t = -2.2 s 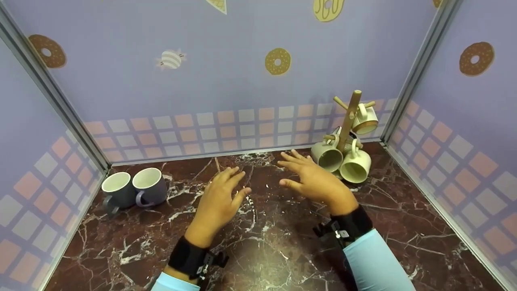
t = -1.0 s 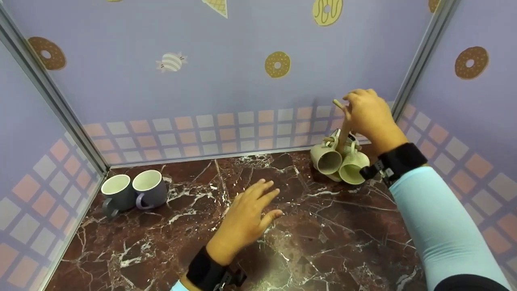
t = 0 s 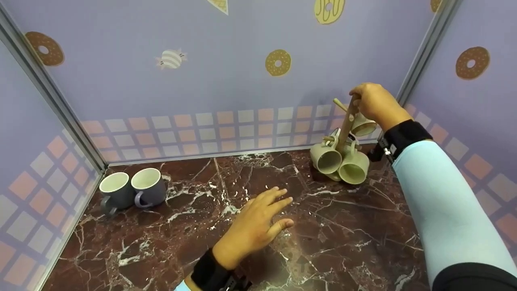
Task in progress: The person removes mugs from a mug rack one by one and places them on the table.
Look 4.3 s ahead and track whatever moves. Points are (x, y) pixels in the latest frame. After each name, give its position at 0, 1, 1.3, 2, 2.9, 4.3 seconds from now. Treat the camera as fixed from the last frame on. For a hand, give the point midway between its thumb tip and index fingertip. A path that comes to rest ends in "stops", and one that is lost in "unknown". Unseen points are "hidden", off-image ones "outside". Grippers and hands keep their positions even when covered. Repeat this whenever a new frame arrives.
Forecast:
cream ribbed mug: (364, 124) (367, 131) (363, 133) (352, 132) stops
white mug with black handle: hidden (362, 154) (358, 160) (351, 164) stops
right hand: (348, 97) (351, 96) (349, 97) (349, 97) (348, 92) (364, 114)

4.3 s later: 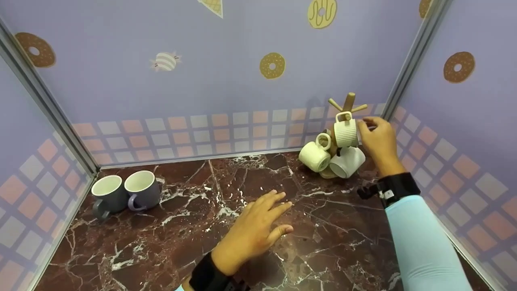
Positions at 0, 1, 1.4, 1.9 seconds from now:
right hand: (356, 116) (350, 124) (352, 124) (350, 127)

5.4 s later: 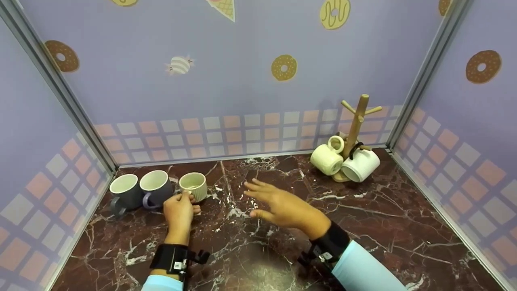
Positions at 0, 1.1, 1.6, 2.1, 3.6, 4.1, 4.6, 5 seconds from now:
left hand: (189, 192) (185, 199) (184, 200) (182, 189) (262, 186) (270, 194) (277, 199) (283, 204)
right hand: (245, 200) (241, 208) (241, 208) (244, 204) (288, 166) (309, 150) (349, 116) (359, 106)

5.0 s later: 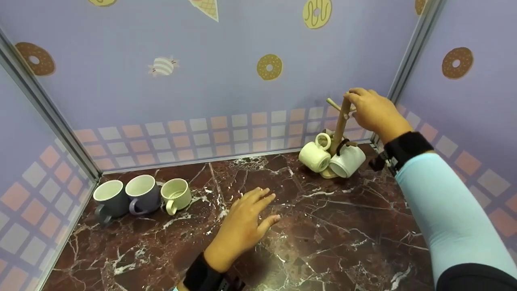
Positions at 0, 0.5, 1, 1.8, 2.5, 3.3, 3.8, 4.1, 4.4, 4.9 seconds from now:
white mug with black handle: (347, 161) (347, 161) (343, 161) (323, 163) stops
left hand: (273, 203) (279, 209) (278, 209) (279, 210) (280, 212) (283, 216) (287, 219) (293, 226) stops
right hand: (344, 104) (341, 95) (340, 97) (337, 97) (337, 93) (330, 138) (333, 150) stops

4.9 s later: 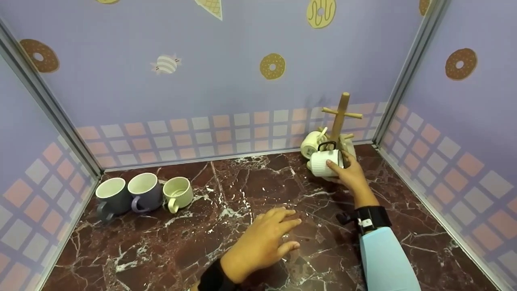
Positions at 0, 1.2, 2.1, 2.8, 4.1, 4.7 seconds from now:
white mug with black handle: (326, 162) (307, 172) (264, 194) (253, 193) (210, 185) (210, 185)
left hand: (297, 228) (268, 198) (248, 194) (241, 197) (207, 193) (205, 197)
right hand: (332, 152) (307, 159) (260, 187) (255, 183) (255, 187) (256, 187)

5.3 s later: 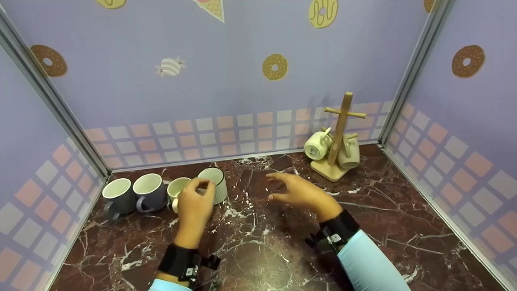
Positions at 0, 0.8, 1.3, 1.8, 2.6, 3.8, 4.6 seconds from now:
left hand: (209, 180) (275, 188) (289, 199) (299, 208) (302, 212) stops
right hand: (264, 183) (292, 168) (314, 154) (346, 127) (344, 97) stops

